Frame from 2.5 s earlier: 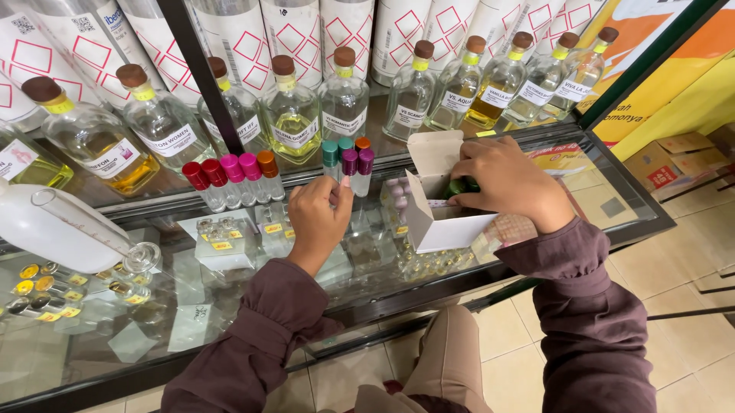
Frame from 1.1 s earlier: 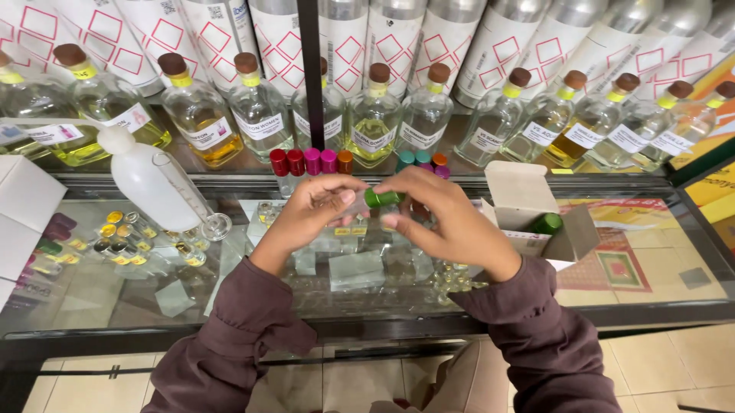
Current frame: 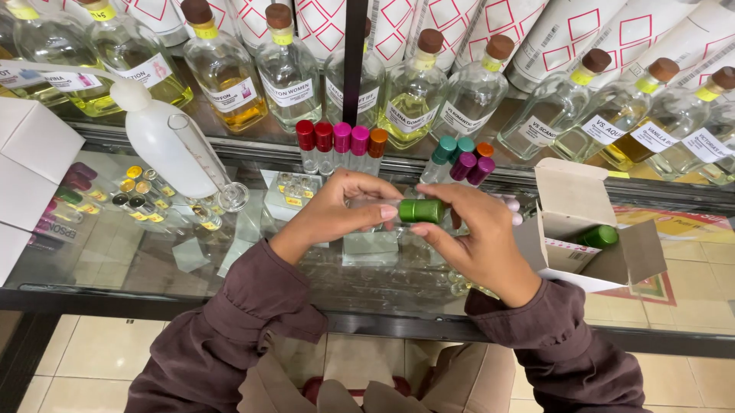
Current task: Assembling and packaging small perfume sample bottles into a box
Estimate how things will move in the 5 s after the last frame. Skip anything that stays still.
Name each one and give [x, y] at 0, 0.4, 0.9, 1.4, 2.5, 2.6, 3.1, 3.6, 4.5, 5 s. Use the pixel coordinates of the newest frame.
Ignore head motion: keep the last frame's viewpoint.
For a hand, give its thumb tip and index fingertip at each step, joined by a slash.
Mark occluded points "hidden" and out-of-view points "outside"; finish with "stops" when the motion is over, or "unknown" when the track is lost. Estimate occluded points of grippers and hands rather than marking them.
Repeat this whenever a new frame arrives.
white cardboard box: [580, 243] [580, 243] [580, 243] [580, 243] [580, 243] [580, 243] [580, 243] [580, 243] [580, 243] [586, 258]
green spray cap: [420, 211] [466, 203] [487, 192] [444, 199] [434, 207] [432, 205] [430, 205] [435, 177] [440, 169] [440, 169]
small clear sample bottle: [377, 211] [375, 203] [377, 202] [384, 201] [403, 209] [401, 207] [401, 210] [411, 194] [426, 192] [426, 192]
green spray cap: [599, 236] [599, 236] [599, 236] [599, 236] [599, 236] [599, 236] [599, 236] [599, 236] [612, 252] [620, 261]
left hand: [394, 214]/[407, 207] [372, 201]/[393, 198] [371, 203]/[393, 199] [407, 211]/[415, 183] [415, 215]/[425, 189] [415, 215]/[422, 186] [416, 219]/[414, 191] [431, 199]/[427, 177] [447, 201]/[417, 162] [560, 302]/[538, 196]
right hand: [413, 223]/[421, 188] [467, 207]/[467, 183] [495, 193]/[484, 176] [442, 209]/[454, 181] [452, 209]/[441, 208] [446, 223]/[446, 165] [429, 200]/[447, 209] [592, 318]/[555, 269] [593, 250]/[607, 236] [611, 273]/[634, 254]

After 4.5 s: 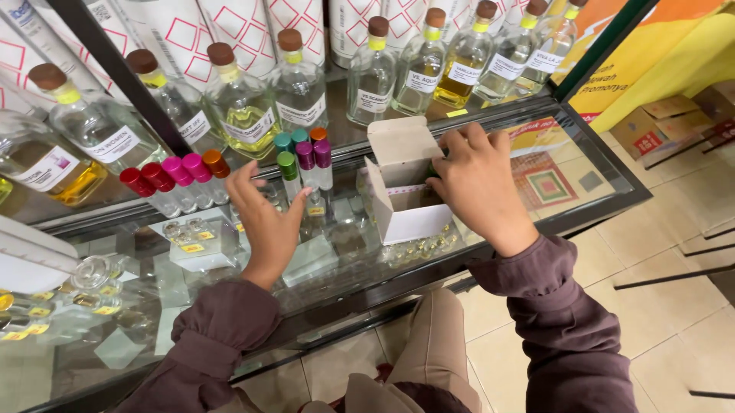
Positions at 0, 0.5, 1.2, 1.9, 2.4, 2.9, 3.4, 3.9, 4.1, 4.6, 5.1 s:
white cardboard box: [411, 197] [415, 192] [408, 169] stops
green spray cap: [437, 180] [444, 184] [406, 177] [284, 210] [275, 211] [290, 186] [283, 201] [259, 198] [271, 200] [350, 167] [324, 163]
small clear sample bottle: hidden [423, 200] [375, 220] [238, 192] [223, 206] [258, 204] [255, 218] [240, 215] [246, 215] [237, 202] [238, 195]
left hand: [306, 189]/[256, 165] [418, 237]/[364, 156] [375, 288]/[343, 184] [253, 185]/[258, 176] [241, 184]/[226, 202] [261, 198]/[284, 184] [256, 198]/[258, 229] [240, 189]/[262, 194] [250, 192]/[270, 203] [242, 205]/[264, 194] [223, 193]/[232, 173]
right hand: [434, 183]/[437, 167] [442, 196]/[447, 174] [419, 182]/[417, 141] [282, 227]/[285, 202] [298, 216]/[286, 219] [285, 179]/[300, 180] [269, 198]/[270, 191] [266, 209]/[244, 216] [265, 218]/[255, 179] [348, 167]/[343, 156] [324, 147]/[312, 177]

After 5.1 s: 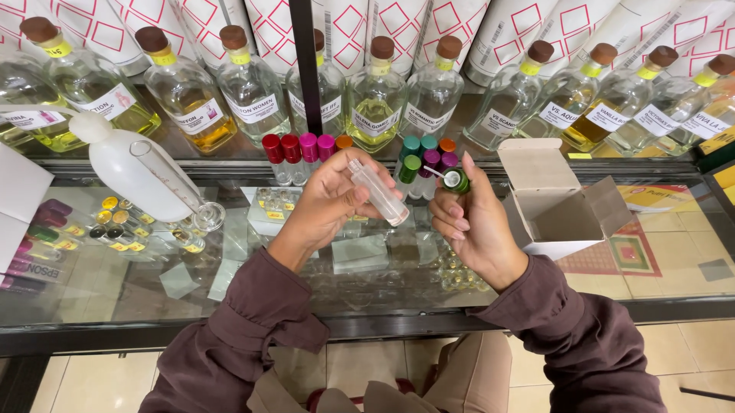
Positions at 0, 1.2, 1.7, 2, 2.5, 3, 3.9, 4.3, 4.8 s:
green spray cap: [456, 180] [485, 192] [427, 192] [432, 199] [429, 200] [425, 193] [424, 192] [418, 183] [426, 203]
small clear sample bottle: [378, 193] [380, 205] [380, 201] [388, 207] [387, 206] [391, 201] [391, 202] [388, 199] [404, 228]
left hand: [369, 189]/[375, 169] [400, 220]/[407, 197] [398, 205]/[405, 169] [402, 208]/[418, 186] [404, 210]/[422, 181] [398, 204]/[420, 175] [402, 203]/[418, 180] [395, 196]/[410, 171] [418, 224]/[413, 200]
right hand: [464, 164]/[442, 191] [471, 191]/[476, 174] [421, 200]/[428, 174] [449, 204]/[438, 177] [423, 211]/[448, 192] [427, 194]/[443, 186] [426, 191]/[442, 190] [428, 187]/[432, 165] [416, 205]/[421, 191]

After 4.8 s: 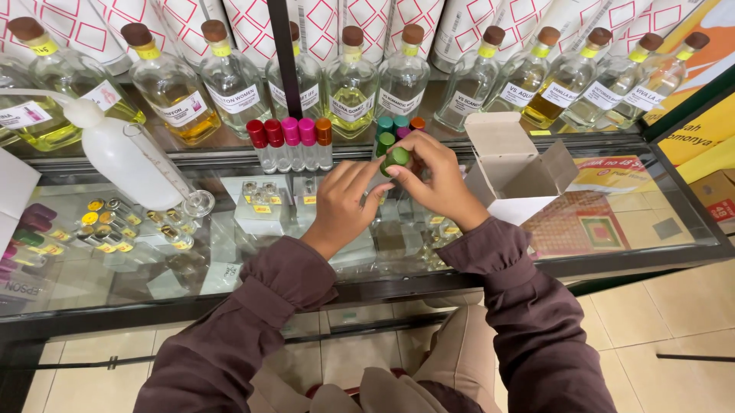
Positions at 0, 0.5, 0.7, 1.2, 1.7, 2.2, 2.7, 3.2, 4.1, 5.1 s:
white cardboard box: [513, 180] [513, 180] [513, 180] [513, 180] [513, 180] [513, 180] [513, 180] [513, 180] [524, 198] [434, 317]
green spray cap: [385, 142] [385, 142] [385, 142] [385, 142] [387, 141] [382, 155] [380, 174] stops
small clear sample bottle: hidden [381, 167] [381, 167] [381, 167] [384, 161] [382, 172] [381, 184] [378, 198] stops
green spray cap: [395, 159] [417, 163] [415, 156] [410, 154] [411, 149] [410, 161] [409, 179] stops
small clear sample bottle: [377, 179] [404, 186] [405, 181] [402, 178] hidden hidden hidden [403, 205] stops
bunch of sample bottles with teal, purple and orange caps: [401, 127] [401, 127] [401, 127] [401, 127] [408, 128] [400, 144] [400, 159] stops
left hand: [391, 182]/[384, 160] [395, 190]/[377, 162] [385, 180]/[369, 149] [384, 181]/[373, 130] [414, 161]/[387, 116] [427, 171]/[391, 134] [418, 195]/[371, 142] [475, 280]/[465, 222] [473, 230]/[484, 163] [376, 329]/[367, 327]
right hand: [387, 164]/[391, 151] [413, 177]/[419, 159] [411, 170]/[425, 147] [403, 169]/[424, 151] [395, 174]/[423, 117] [387, 185]/[402, 142] [390, 212]/[416, 147] [568, 237]/[586, 210] [503, 228]/[524, 195] outside/[420, 356]

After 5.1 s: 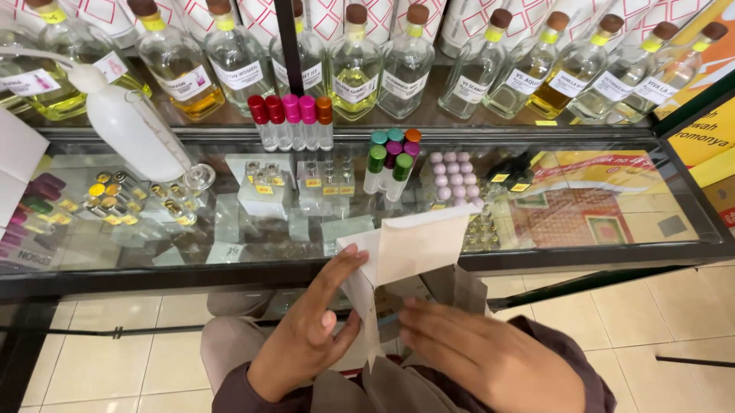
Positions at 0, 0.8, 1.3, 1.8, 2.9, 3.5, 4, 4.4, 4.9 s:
white cardboard box: [411, 293] [360, 270] [367, 267] [347, 266] [349, 229] [341, 234] [332, 242] stops
green spray cap: [403, 166] [403, 166] [403, 166] [403, 166] [441, 179] [376, 210] hidden hidden hidden
small clear sample bottle: [395, 189] [395, 189] [395, 189] [395, 189] [415, 184] hidden hidden hidden hidden
left hand: [358, 305]/[341, 295] [319, 290]/[293, 291] [319, 293]/[305, 280] [325, 299]/[272, 271] [330, 284]/[279, 236] [330, 288]/[280, 243] [328, 295]/[281, 259] [341, 295]/[294, 264] [334, 282]/[275, 251]
right hand: [428, 389]/[398, 332] [348, 321]/[346, 301] [362, 322]/[341, 301] [353, 325]/[335, 291] [436, 199]/[440, 171] [378, 229]/[369, 195] [362, 251]/[369, 228] [354, 253]/[345, 253] [340, 276]/[328, 229]

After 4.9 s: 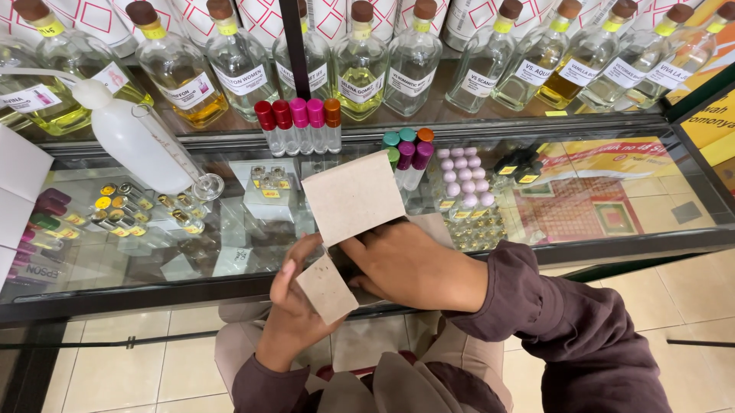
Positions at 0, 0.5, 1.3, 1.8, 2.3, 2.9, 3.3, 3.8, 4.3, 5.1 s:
white cardboard box: [354, 247] [357, 244] [360, 229] [353, 237] [354, 241] [365, 247] [352, 232] [357, 251] [352, 254] [354, 240]
cardboard divider insert: hidden hidden hidden [342, 240] [363, 242] [507, 177] [510, 211] [480, 179] stops
left hand: [352, 290]/[294, 264] [356, 294]/[279, 220] [311, 239]/[309, 216] [382, 287]/[324, 220] [364, 263]/[328, 216] [376, 282]/[334, 230] [371, 279]/[324, 228] [361, 286]/[323, 238] [354, 273]/[331, 247] [368, 277]/[330, 229]
right hand: [357, 283]/[342, 236] [365, 281]/[354, 252] [368, 245]/[355, 235] [361, 254]/[356, 258] [373, 251]/[384, 266] [547, 166]/[575, 170] [527, 199]/[534, 188] [364, 373]/[363, 284] [368, 352]/[366, 269] [426, 292]/[393, 225]

